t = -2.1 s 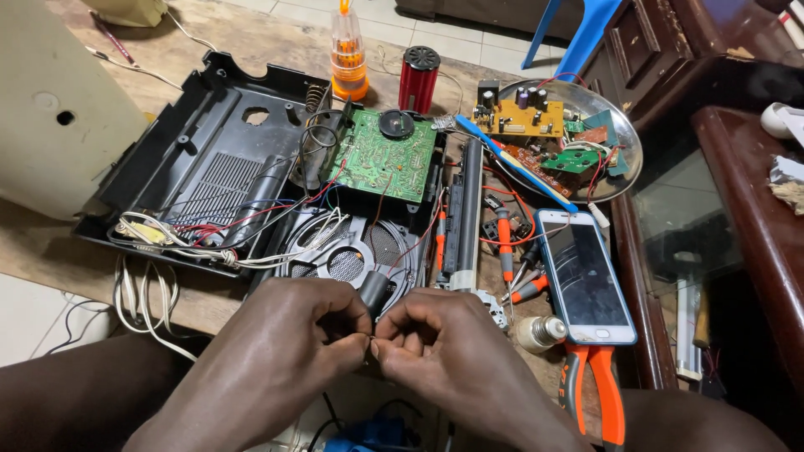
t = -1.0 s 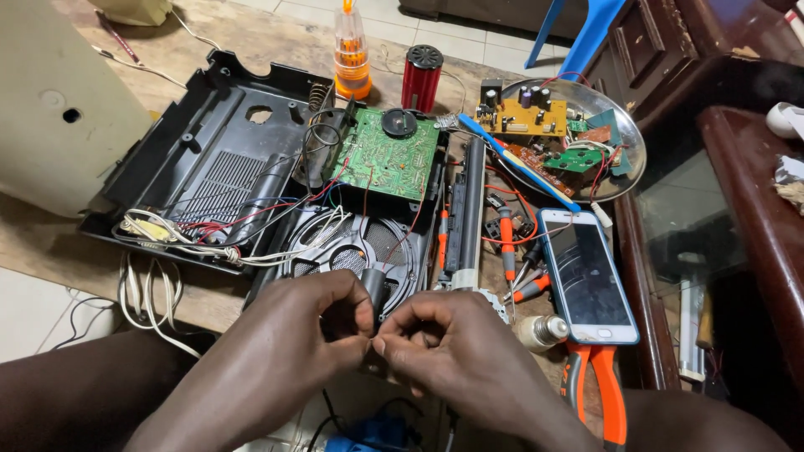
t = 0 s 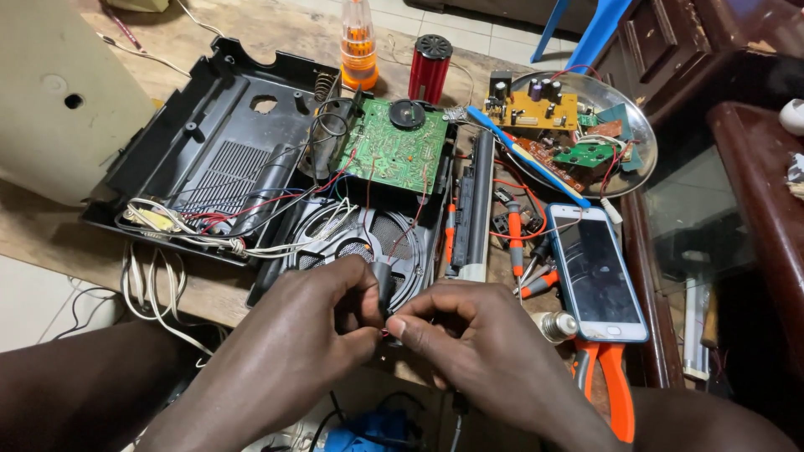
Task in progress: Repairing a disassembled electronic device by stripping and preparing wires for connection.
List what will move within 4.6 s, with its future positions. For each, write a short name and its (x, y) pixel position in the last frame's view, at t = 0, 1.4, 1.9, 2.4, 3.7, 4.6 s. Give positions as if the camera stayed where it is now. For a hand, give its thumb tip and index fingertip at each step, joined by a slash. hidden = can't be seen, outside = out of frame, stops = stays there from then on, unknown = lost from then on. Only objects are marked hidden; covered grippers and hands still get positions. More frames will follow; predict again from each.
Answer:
left hand: (374, 336)/(366, 329) (370, 337)/(371, 329) (362, 340)/(372, 331) (356, 338)/(369, 330) (389, 325)/(400, 320) (394, 322)/(409, 318)
right hand: (390, 323)/(393, 341) (398, 333)/(395, 337) (393, 343)/(395, 350) (411, 344)/(408, 344) (392, 343)/(400, 341) (416, 355)/(407, 347)

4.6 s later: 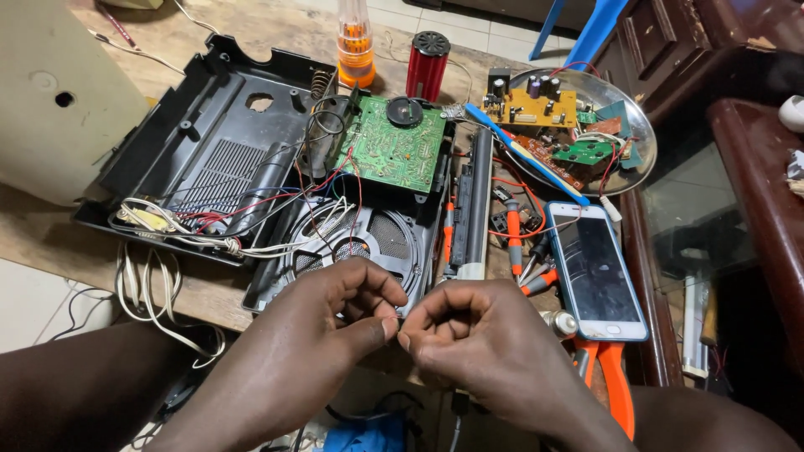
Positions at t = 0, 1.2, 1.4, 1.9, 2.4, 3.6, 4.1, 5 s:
black cable with stripped wire ends: hidden hidden hidden hidden hidden (401, 295) (410, 316) (406, 324)
left hand: (392, 321)/(407, 316) (393, 322)/(405, 319) (392, 319)/(402, 298) (393, 321)/(401, 305) (378, 307)/(386, 300) (390, 289)/(390, 251) (401, 308)/(411, 263) (415, 295)/(406, 272)
right hand: (415, 354)/(406, 347) (406, 342)/(403, 336) (409, 325)/(408, 336) (402, 337)/(410, 349) (426, 367)/(414, 370) (426, 287)/(432, 312) (418, 297)/(419, 304) (415, 312)/(425, 321)

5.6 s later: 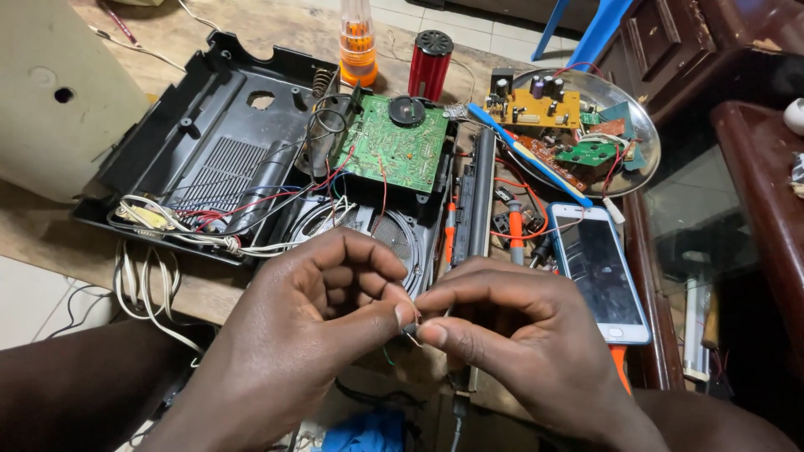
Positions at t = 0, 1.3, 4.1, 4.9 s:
black cable with stripped wire ends: (410, 329) (434, 332) hidden hidden
left hand: (414, 306)/(404, 281) (410, 341)/(420, 327) unknown
right hand: (420, 335)/(410, 314) (433, 325)/(430, 320) (454, 322)/(446, 309) (457, 310)/(447, 299)

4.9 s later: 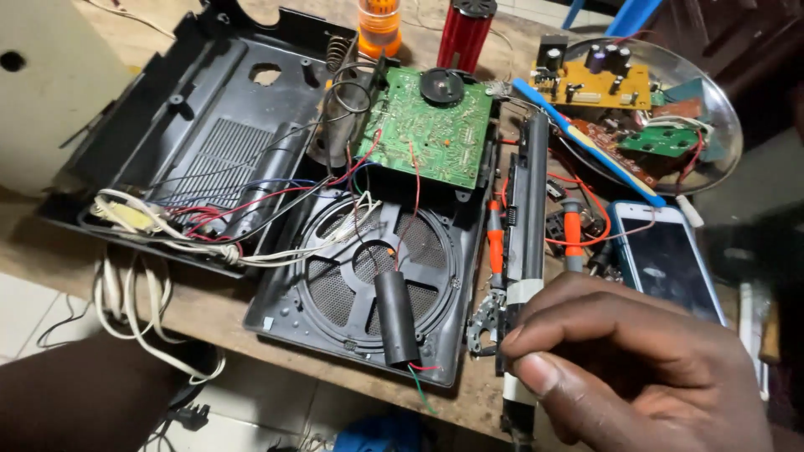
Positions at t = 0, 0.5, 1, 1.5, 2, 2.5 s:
black cable with stripped wire ends: hidden (454, 347) (468, 359) (478, 364) (535, 343) (488, 339)
right hand: (528, 357)/(512, 339) (546, 385)/(513, 355) (511, 365)/(518, 372) (412, 446)/(395, 387) (594, 252)/(559, 251) (541, 271)/(541, 246)

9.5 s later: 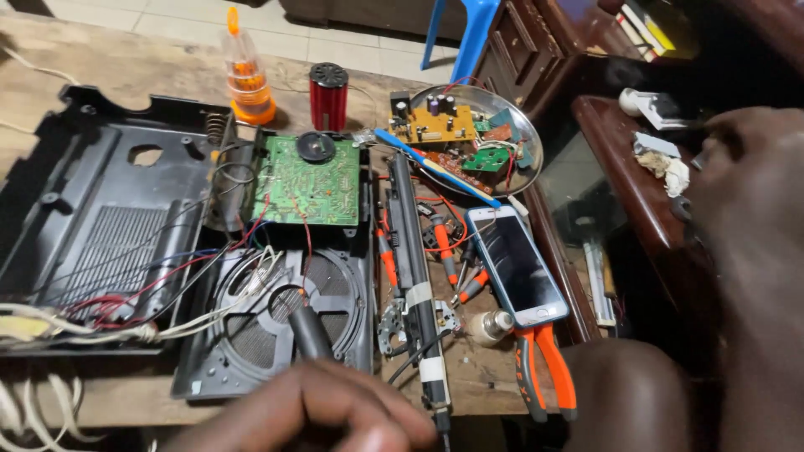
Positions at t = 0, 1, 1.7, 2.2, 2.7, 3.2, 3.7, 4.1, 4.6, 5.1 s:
clear ballpoint pen with blue end: hidden (283, 316) (261, 356) (276, 355) (416, 327) (391, 329) (315, 305) (328, 301) (333, 332) (388, 347)
orange and grey screwdriver: (445, 249) (445, 249) (445, 249) (445, 249) (445, 249) (445, 249) (445, 249) (443, 243) (463, 254) (514, 243)
left hand: (384, 448)/(395, 442) (214, 291)/(234, 263) (201, 368)/(190, 280) (168, 321)/(201, 300) (360, 384)/(361, 347) (357, 375)/(356, 343) (314, 356)/(330, 329) (324, 365)/(341, 338) (350, 339)/(342, 368) (363, 341)/(328, 416)
right hand: (720, 139)/(715, 128) (359, 382)/(358, 361) (386, 390)/(352, 422) (343, 396)/(345, 373) (441, 314)/(435, 270) (439, 314)/(441, 292) (462, 290)/(464, 275) (439, 281)/(454, 256) (474, 271)/(474, 263) (535, 282)/(484, 253)

